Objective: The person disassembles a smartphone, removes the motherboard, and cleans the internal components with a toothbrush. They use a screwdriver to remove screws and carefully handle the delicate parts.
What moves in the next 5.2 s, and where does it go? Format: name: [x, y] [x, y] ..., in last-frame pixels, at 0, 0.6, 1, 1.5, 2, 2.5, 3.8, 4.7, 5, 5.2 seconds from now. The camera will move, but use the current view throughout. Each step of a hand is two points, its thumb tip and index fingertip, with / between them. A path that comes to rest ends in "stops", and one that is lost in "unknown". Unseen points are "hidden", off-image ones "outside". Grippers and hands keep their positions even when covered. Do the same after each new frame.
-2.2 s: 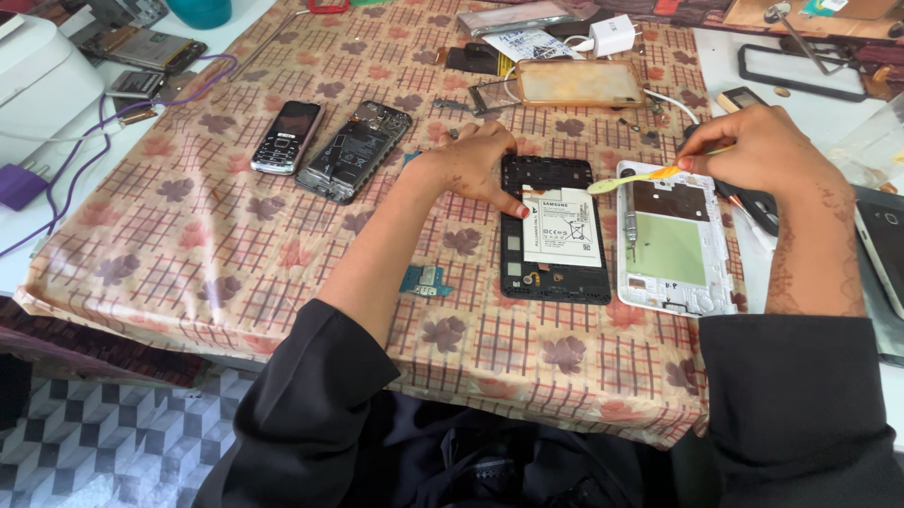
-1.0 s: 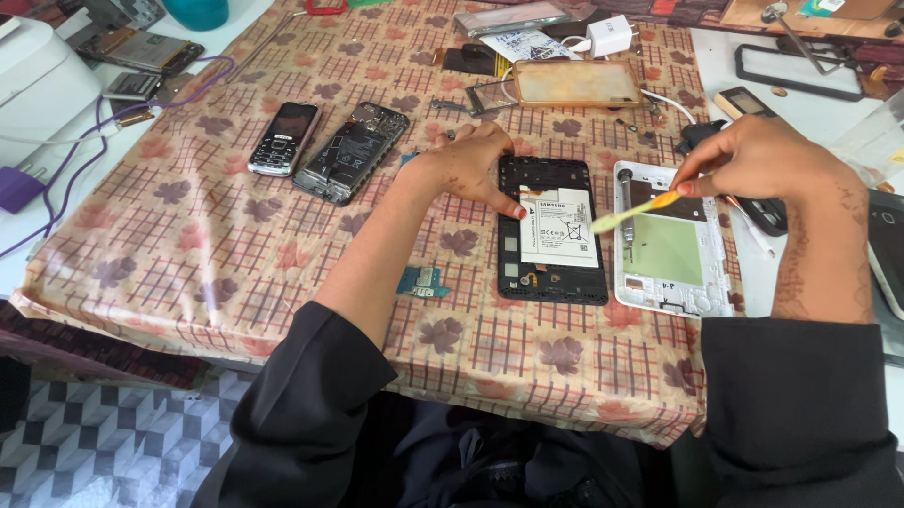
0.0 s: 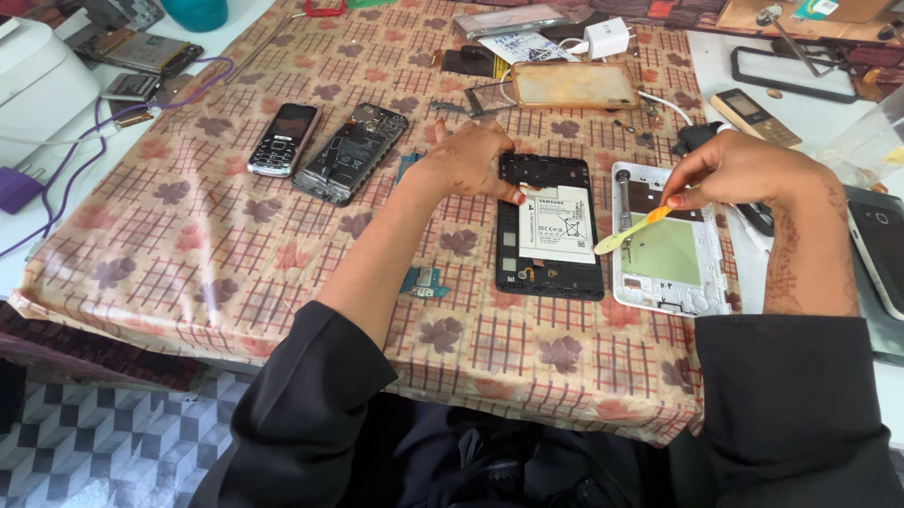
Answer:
yellow and orange toothbrush: [658, 214] [660, 202] [593, 222] [566, 196] [585, 164] [584, 167] [609, 171] [570, 236] [582, 232] [573, 222]
left hand: [522, 209]/[522, 154] [525, 179]/[512, 159] [523, 169]/[510, 160] [521, 153]/[510, 160] [518, 144]/[507, 160] [519, 143]/[503, 162] [521, 141]/[498, 163] [519, 140]/[502, 151] stops
right hand: [671, 205]/[663, 196] [681, 195]/[676, 182] [608, 214]/[602, 204] [583, 195]/[576, 181] [597, 168]/[597, 155] [600, 172]/[596, 157] [628, 172]/[632, 156] [593, 240]/[587, 231] [598, 227]/[589, 219] [591, 221]/[582, 210]

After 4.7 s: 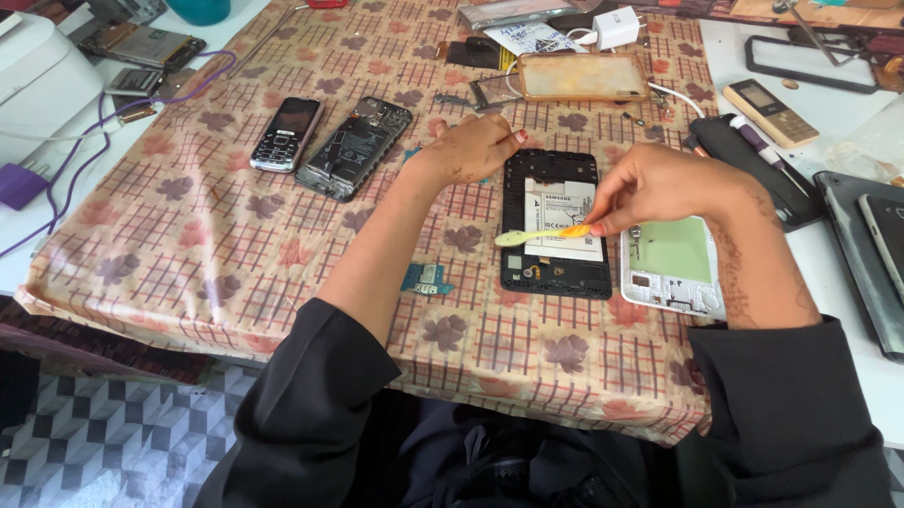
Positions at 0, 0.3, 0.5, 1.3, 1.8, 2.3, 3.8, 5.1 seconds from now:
yellow and orange toothbrush: [575, 231] [587, 228] [578, 217] [562, 228] [566, 233] [643, 231] [567, 211] [622, 222]
left hand: [523, 134]/[507, 146] [523, 134]/[508, 150] [527, 135]/[509, 146] [522, 134]/[511, 151] [533, 196]/[513, 155] [522, 215]/[510, 149] stops
right hand: [598, 235]/[592, 226] [604, 222]/[594, 214] [597, 216]/[587, 205] [575, 221]/[568, 212] [580, 225]/[571, 216] [645, 222]/[643, 217] [586, 205]/[582, 200] [632, 212]/[626, 204]

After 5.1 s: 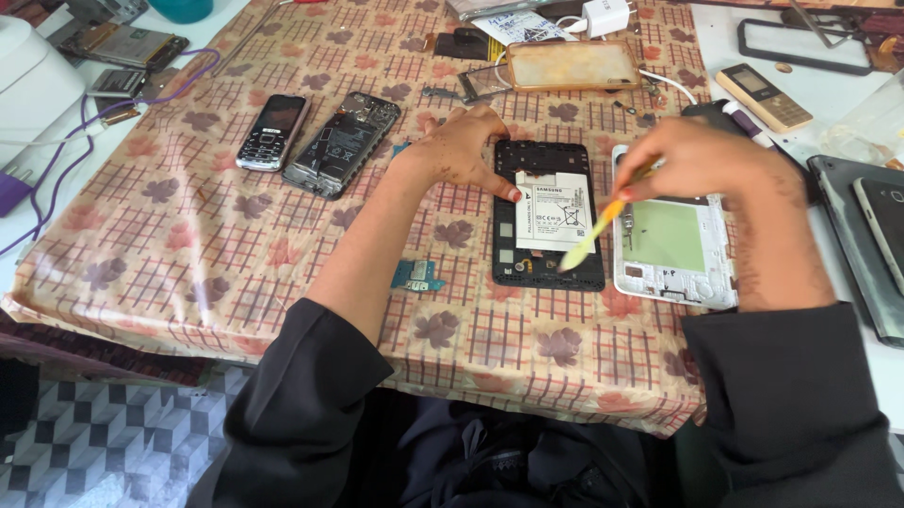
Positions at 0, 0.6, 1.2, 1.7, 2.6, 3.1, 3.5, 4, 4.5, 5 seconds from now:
yellow and orange toothbrush: [612, 212] [634, 217] [648, 169] [716, 113] [731, 76] [605, 106] [604, 113] [595, 112] [578, 121] [579, 120]
blue C-shaped motherboard: [404, 271] [404, 271] [404, 271] [385, 218] [417, 206] [441, 179] [442, 178] [439, 174] stops
left hand: [514, 206]/[508, 139] [511, 206]/[502, 141] [437, 133]/[432, 134] [447, 161]/[428, 139] [469, 170]/[467, 118] [503, 113]/[511, 76] [504, 112]/[515, 79] [499, 100]/[506, 76] [494, 97]/[500, 75] [489, 97]/[499, 77]
right hand: [621, 202]/[615, 194] [642, 206]/[635, 194] [665, 159]/[662, 145] [748, 114]/[759, 117] [746, 91]/[752, 92] [620, 115]/[620, 103] [624, 116]/[626, 103] [616, 116]/[618, 103] [600, 127]/[603, 113] [602, 126]/[605, 110]

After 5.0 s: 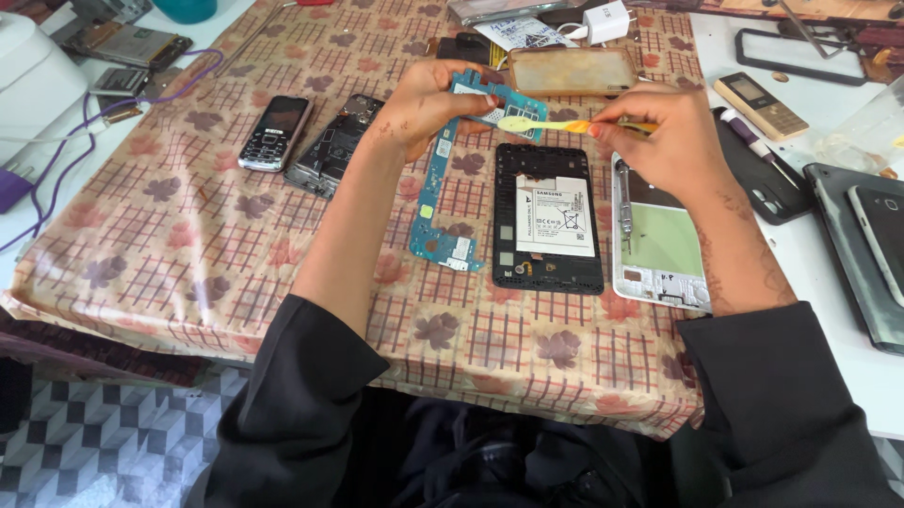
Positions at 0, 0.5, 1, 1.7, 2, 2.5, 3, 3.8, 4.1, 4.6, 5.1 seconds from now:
yellow and orange toothbrush: [578, 127] [566, 129] [578, 116] [552, 112] [564, 111] [546, 115] [527, 135] [510, 177] [504, 155] [493, 180] [538, 216]
blue C-shaped motherboard: [435, 174] [426, 181] [436, 178] [443, 178] [443, 174] [456, 173] [444, 166] [441, 165] [431, 165] stops
left hand: [489, 103]/[499, 84] [485, 121]/[492, 102] [488, 129]/[506, 80] [503, 135]/[517, 89] [498, 129]/[510, 81] [503, 103]/[518, 72] [422, 19]/[498, 56] [412, 24]/[491, 61] [404, 24]/[476, 61] [429, 39]/[465, 62] [457, 89]/[467, 67]
right hand: [600, 133]/[603, 118] [593, 135]/[594, 123] [594, 122]/[594, 111] [569, 123]/[572, 112] [584, 121]/[586, 111] [564, 124]/[568, 115] [542, 144]/[550, 131] [524, 183]/[523, 172] [513, 167]/[518, 156] [503, 191]/[507, 178] [553, 220]/[555, 205]

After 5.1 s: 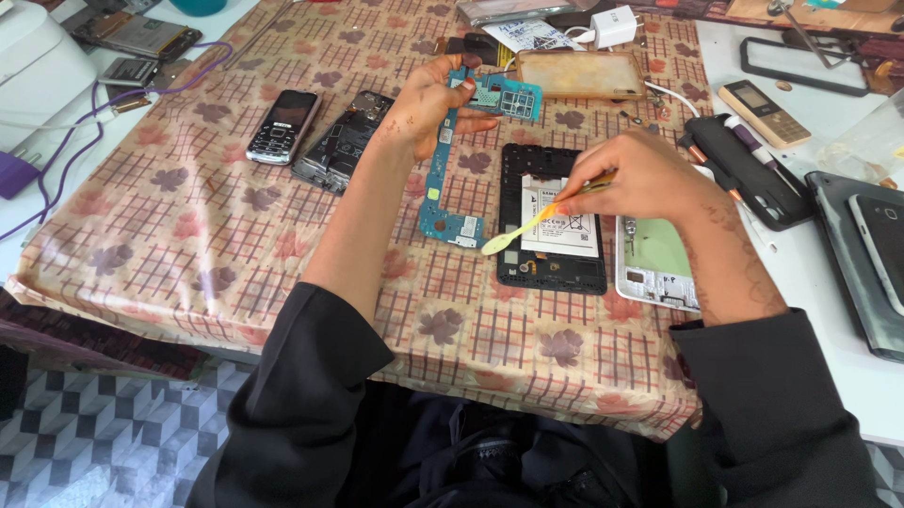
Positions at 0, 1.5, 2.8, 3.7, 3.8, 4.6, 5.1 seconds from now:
yellow and orange toothbrush: [547, 213] [525, 197] [575, 139] [666, 134] stops
blue C-shaped motherboard: [441, 158] [438, 163] [446, 170] [478, 189] [481, 194] [492, 219] [503, 219]
left hand: [470, 84]/[480, 63] [475, 90]/[484, 72] [480, 96]/[492, 84] [491, 120]/[500, 117] [494, 119]/[501, 113] [526, 136]/[507, 135] [536, 149]/[519, 155]
right hand: [561, 217]/[564, 203] [540, 205]/[539, 191] [588, 150]/[603, 136] [675, 143]/[686, 137] [676, 144]/[684, 138] [672, 150]/[680, 142] [660, 149]/[674, 131]

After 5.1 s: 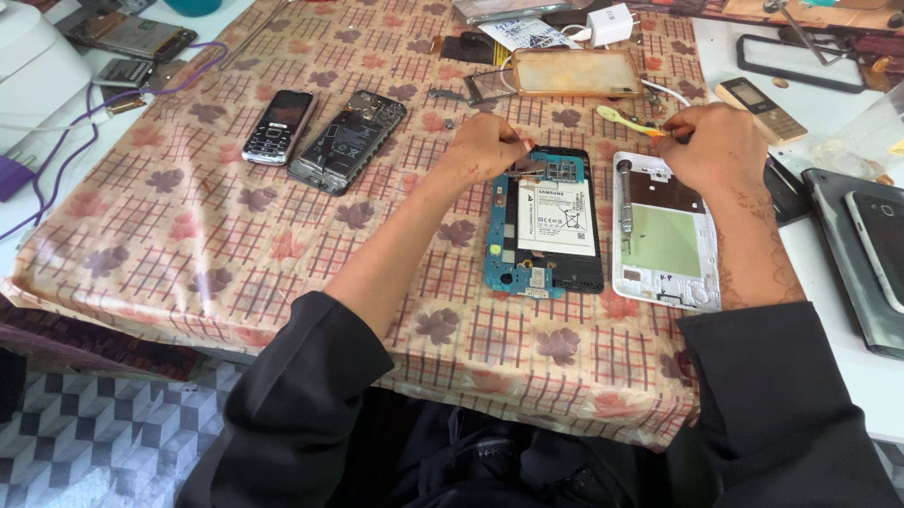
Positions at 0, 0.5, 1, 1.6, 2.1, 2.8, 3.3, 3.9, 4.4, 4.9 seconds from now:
left hand: [531, 145]/[514, 152] [521, 154]/[509, 141] [523, 153]/[511, 142] [529, 160]/[512, 140] [514, 229]/[529, 125] [498, 264]/[542, 142] [503, 268]/[542, 144] [501, 269]/[539, 150] [503, 268]/[537, 153] [500, 252]/[536, 145]
right hand: [656, 145]/[669, 127] [558, 183]/[555, 152] [563, 178]/[563, 154] [565, 172]/[565, 151] [550, 214]/[551, 190] [552, 274]/[555, 242] [545, 256]/[548, 240] [541, 260]/[546, 242] [537, 256]/[533, 244] [535, 232]/[528, 228]

